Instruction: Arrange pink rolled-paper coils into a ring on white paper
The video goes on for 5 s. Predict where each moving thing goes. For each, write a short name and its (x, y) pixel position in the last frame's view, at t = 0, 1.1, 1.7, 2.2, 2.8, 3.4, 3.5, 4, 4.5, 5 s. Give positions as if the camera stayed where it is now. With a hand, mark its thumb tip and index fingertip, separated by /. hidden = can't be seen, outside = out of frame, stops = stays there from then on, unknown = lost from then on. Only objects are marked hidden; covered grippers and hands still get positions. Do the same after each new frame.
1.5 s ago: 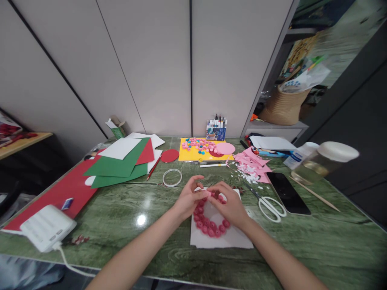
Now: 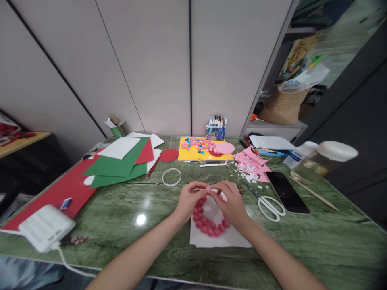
left hand: (209, 190)/(208, 187) (210, 190)/(209, 188) (209, 190)/(208, 188) (205, 185)/(204, 183) (207, 188)/(206, 185) (208, 203)/(219, 197) (209, 204)/(220, 198) (210, 200)/(215, 193) (210, 192)/(204, 184) (208, 189)/(202, 183)
right hand: (212, 192)/(211, 190) (212, 192)/(210, 190) (212, 192)/(211, 191) (222, 183)/(222, 184) (248, 172)/(245, 170) (215, 193)/(215, 198) (214, 193)/(215, 198) (216, 191)/(214, 195) (217, 189)/(214, 189) (214, 194)/(210, 190)

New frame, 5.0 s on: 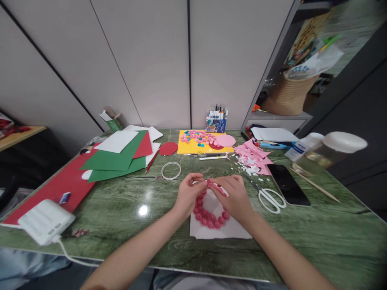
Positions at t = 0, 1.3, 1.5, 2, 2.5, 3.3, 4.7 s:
pink rolled-paper coil: (209, 184) (212, 182) (212, 181) (206, 189) stops
left hand: (208, 183)/(202, 176) (208, 185)/(208, 180) (204, 182)/(207, 179) (200, 197)/(204, 191) (200, 196)/(203, 190) (199, 196)/(203, 190) (179, 175)/(176, 174)
right hand: (214, 187)/(210, 183) (219, 186)/(214, 182) (219, 184)/(215, 180) (212, 190)/(210, 190) (212, 192)/(210, 192) (210, 190)/(208, 189) (220, 187)/(210, 188)

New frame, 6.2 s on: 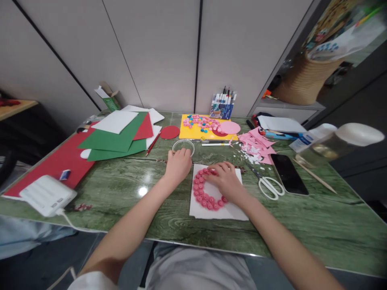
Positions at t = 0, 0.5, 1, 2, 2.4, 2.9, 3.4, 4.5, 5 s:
thin white tape roll: (183, 148) (184, 147) (183, 148) (184, 149) (183, 148) (185, 149) (186, 150) (214, 165) (212, 165)
left hand: (190, 157)/(189, 158) (190, 156)/(189, 157) (190, 157)/(190, 157) (190, 157)/(191, 158) (190, 157)/(190, 158) (190, 158)/(191, 158) (192, 159)/(192, 159) (217, 180)/(216, 178) (217, 179)/(215, 177)
right hand: (216, 178)/(204, 177) (216, 179)/(202, 181) (213, 183)/(200, 186) (208, 193)/(201, 195) (213, 199)/(205, 200) (217, 193)/(210, 193) (213, 200)/(216, 192) (228, 174)/(226, 171) (230, 175)/(227, 170)

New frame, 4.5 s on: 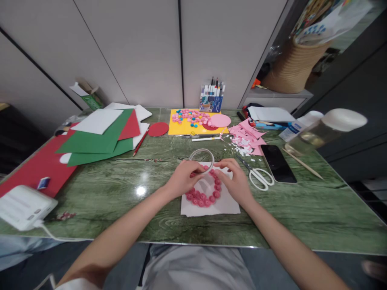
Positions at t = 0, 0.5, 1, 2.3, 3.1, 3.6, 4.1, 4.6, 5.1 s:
thin white tape roll: (201, 161) (200, 161) (201, 162) (194, 162) (194, 164) (198, 163) stops
right hand: (216, 170)/(214, 167) (218, 171)/(215, 165) (217, 174)/(216, 174) (211, 172)/(208, 165) (212, 173)/(210, 170) (212, 175)/(212, 175) (211, 176)/(211, 176) (211, 178)/(211, 182) (213, 180)/(213, 185)

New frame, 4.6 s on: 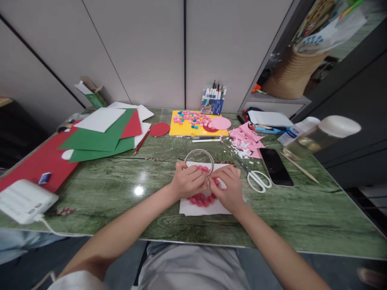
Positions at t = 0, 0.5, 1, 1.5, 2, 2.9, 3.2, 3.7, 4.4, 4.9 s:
thin white tape roll: (199, 164) (200, 165) (188, 151) (169, 150) stops
left hand: (206, 178)/(206, 176) (208, 181)/(208, 178) (195, 162)/(194, 162) (190, 159)/(190, 150) (206, 176)/(207, 173) (207, 173)/(207, 173) (209, 176)/(210, 173) (211, 179)/(214, 173) (184, 127)/(187, 124) (186, 122)/(187, 118)
right hand: (210, 179)/(210, 182) (212, 180)/(212, 185) (228, 164)/(225, 166) (219, 170)/(216, 169) (214, 179)/(208, 178) (211, 175)/(212, 162) (214, 174)/(223, 159) (217, 175)/(229, 161) (221, 175)/(224, 167) (222, 174)/(225, 164)

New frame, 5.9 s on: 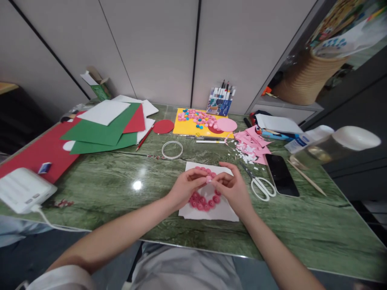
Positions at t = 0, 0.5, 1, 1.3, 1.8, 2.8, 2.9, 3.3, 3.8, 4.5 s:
light pink rolled-paper coil: (209, 179) (208, 179) (209, 179) (208, 179) (207, 179) (202, 176) (202, 176) (199, 182) (203, 187) (202, 191)
left hand: (208, 180)/(208, 175) (208, 181)/(206, 178) (207, 181)/(206, 180) (208, 182)/(206, 181) (209, 181)/(205, 178) (205, 176)/(203, 171) (204, 177)/(202, 167) (203, 186)/(200, 173) (207, 187)/(205, 184) (206, 195)/(209, 178)
right hand: (213, 181)/(220, 166) (212, 182)/(219, 167) (212, 181)/(219, 167) (212, 181)/(218, 167) (213, 181)/(219, 167) (222, 175)/(223, 165) (222, 175)/(222, 165) (222, 174)/(222, 165) (223, 175)/(223, 165) (224, 159)/(222, 149)

